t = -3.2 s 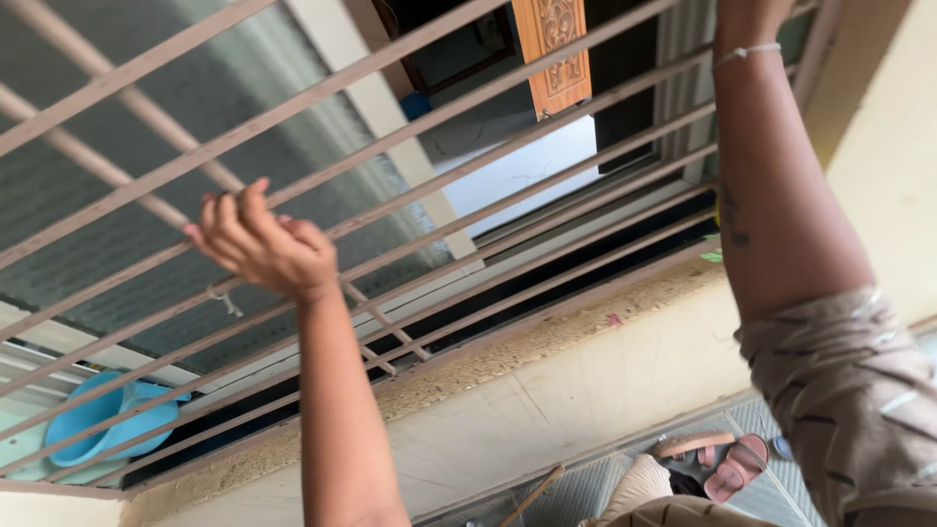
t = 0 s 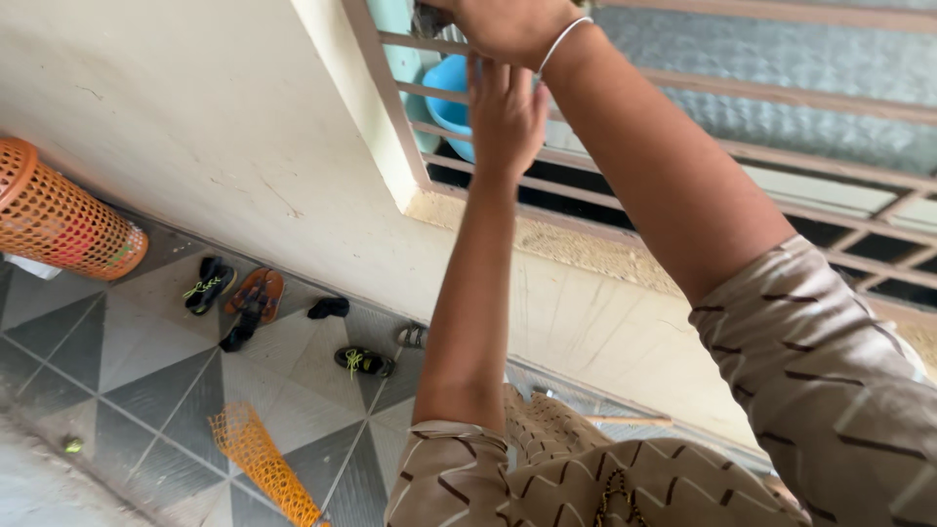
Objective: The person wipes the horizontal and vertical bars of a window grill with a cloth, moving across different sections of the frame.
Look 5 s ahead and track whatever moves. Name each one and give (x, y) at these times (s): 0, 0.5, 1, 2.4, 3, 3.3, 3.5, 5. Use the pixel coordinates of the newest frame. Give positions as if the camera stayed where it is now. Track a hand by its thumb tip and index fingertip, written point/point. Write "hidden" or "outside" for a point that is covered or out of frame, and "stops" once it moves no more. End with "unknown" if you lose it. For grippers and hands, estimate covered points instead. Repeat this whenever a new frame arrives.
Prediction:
olive-green cleaning cloth: hidden hidden (694, 120) hidden hidden hidden (672, 137) hidden
left hand: (543, 84)/(529, 43) (512, 90)/(480, 47) (633, 118)/(608, 110) (660, 147)/(615, 139) unknown

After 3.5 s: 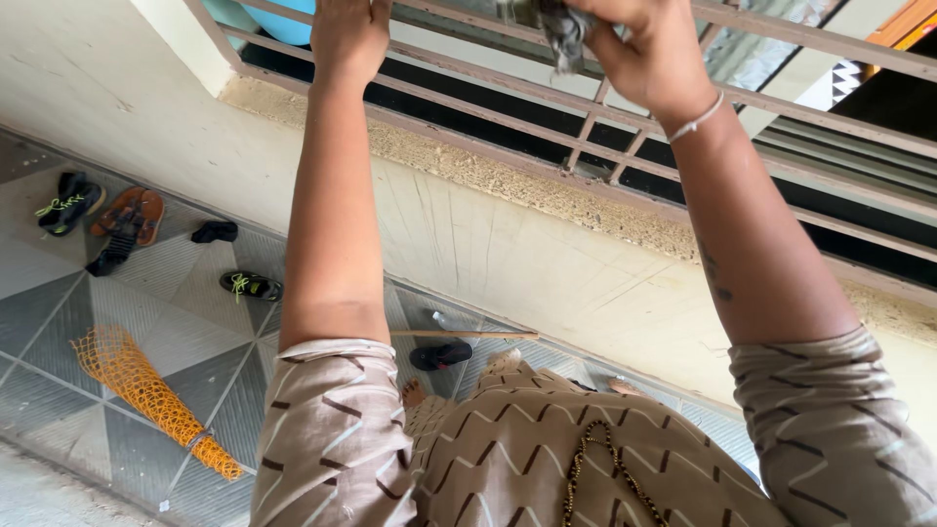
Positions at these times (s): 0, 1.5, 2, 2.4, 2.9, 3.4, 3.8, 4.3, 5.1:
olive-green cleaning cloth: (559, 28) hidden (517, 102) (549, 87) (615, 57) (523, 46) (525, 33) (552, 45) (558, 155)
right hand: (588, 28)/(552, 6) (412, 19)/(412, 17) (513, 42)/(511, 42) unknown

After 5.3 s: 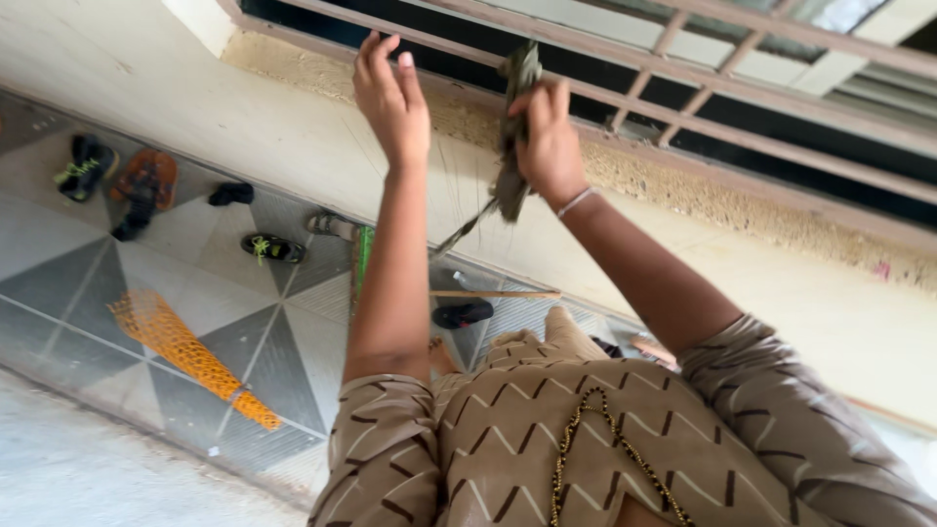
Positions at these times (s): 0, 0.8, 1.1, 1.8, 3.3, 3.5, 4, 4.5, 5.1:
olive-green cleaning cloth: (514, 132) (439, 106) (476, 112) (557, 127) (741, 164) (715, 133) (750, 157) outside (776, 186)
left hand: (403, 58)/(395, 38) (422, 88)/(351, 31) (435, 91)/(364, 35) (411, 91)/(362, 65) (628, 116)/(636, 103) (624, 116)/(633, 105) (616, 114)/(623, 102) (604, 117)/(610, 107) (623, 119)/(626, 101)
right hand: (516, 126)/(519, 98) (390, 33)/(374, 15) unknown

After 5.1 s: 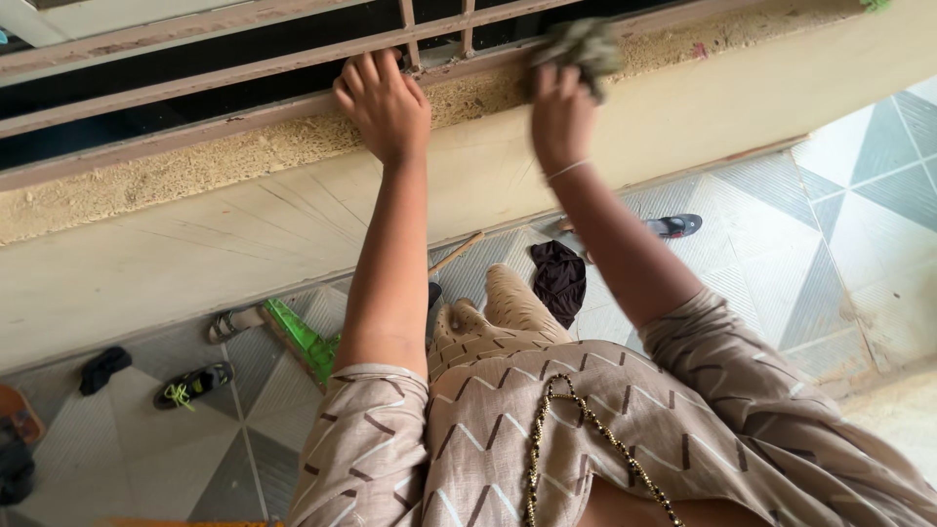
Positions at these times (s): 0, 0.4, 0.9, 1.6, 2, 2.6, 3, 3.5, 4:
olive-green cleaning cloth: (575, 54) (475, 29) (547, 17) outside outside outside outside outside outside
left hand: (394, 72)/(383, 52) (397, 61)/(379, 43) (382, 72)/(368, 63) (406, 100)/(385, 72) outside outside outside outside outside
right hand: (554, 90)/(557, 70) (491, 41)/outside (584, 23)/outside outside outside outside outside outside outside

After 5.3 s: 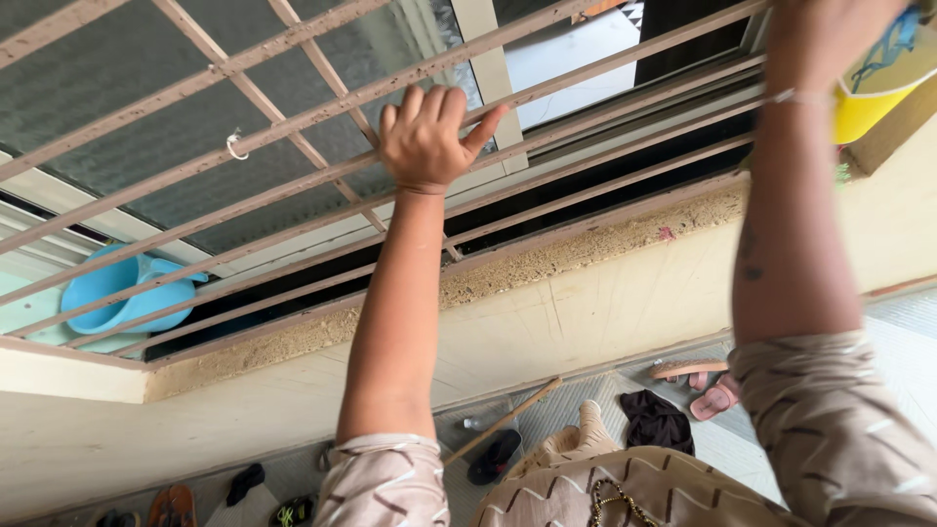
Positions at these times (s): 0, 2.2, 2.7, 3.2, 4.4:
olive-green cleaning cloth: hidden (576, 79) (637, 104) (690, 126) outside
left hand: (506, 108)/(455, 109) (445, 87)/(439, 102) (444, 90)/(439, 108) (444, 89)/(441, 100) (307, 84)/(239, 27)
right hand: outside (537, 75)/(526, 58) unknown

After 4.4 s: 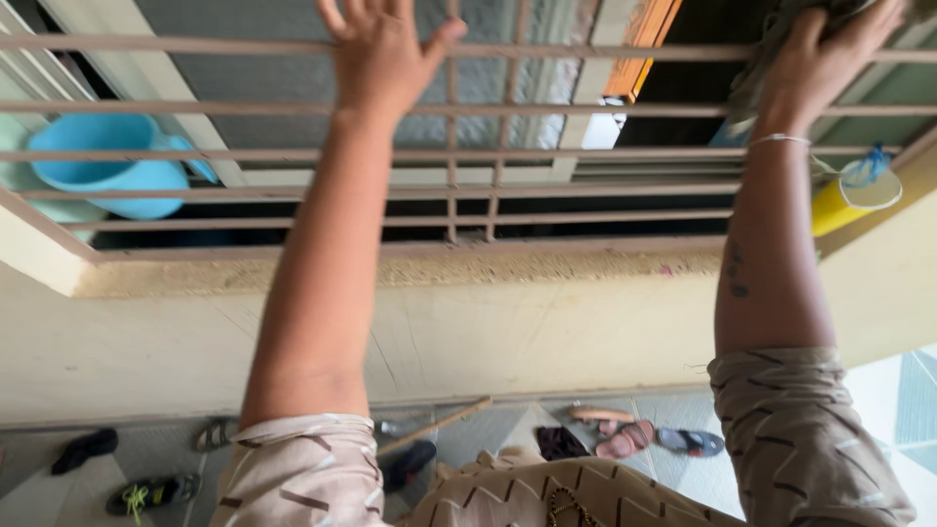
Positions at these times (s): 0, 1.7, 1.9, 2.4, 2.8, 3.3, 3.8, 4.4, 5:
olive-green cleaning cloth: (783, 44) (750, 48) (603, 14) (448, 64) (465, 28) outside (613, 4) outside hidden
left hand: (460, 26)/outside (409, 55)/outside (419, 56)/outside (431, 73)/outside (459, 79)/outside (467, 80)/outside (407, 53)/outside (359, 85)/outside (383, 89)/outside
right hand: (817, 37)/outside (778, 26)/outside (627, 44)/outside (471, 70)/(458, 36) unknown

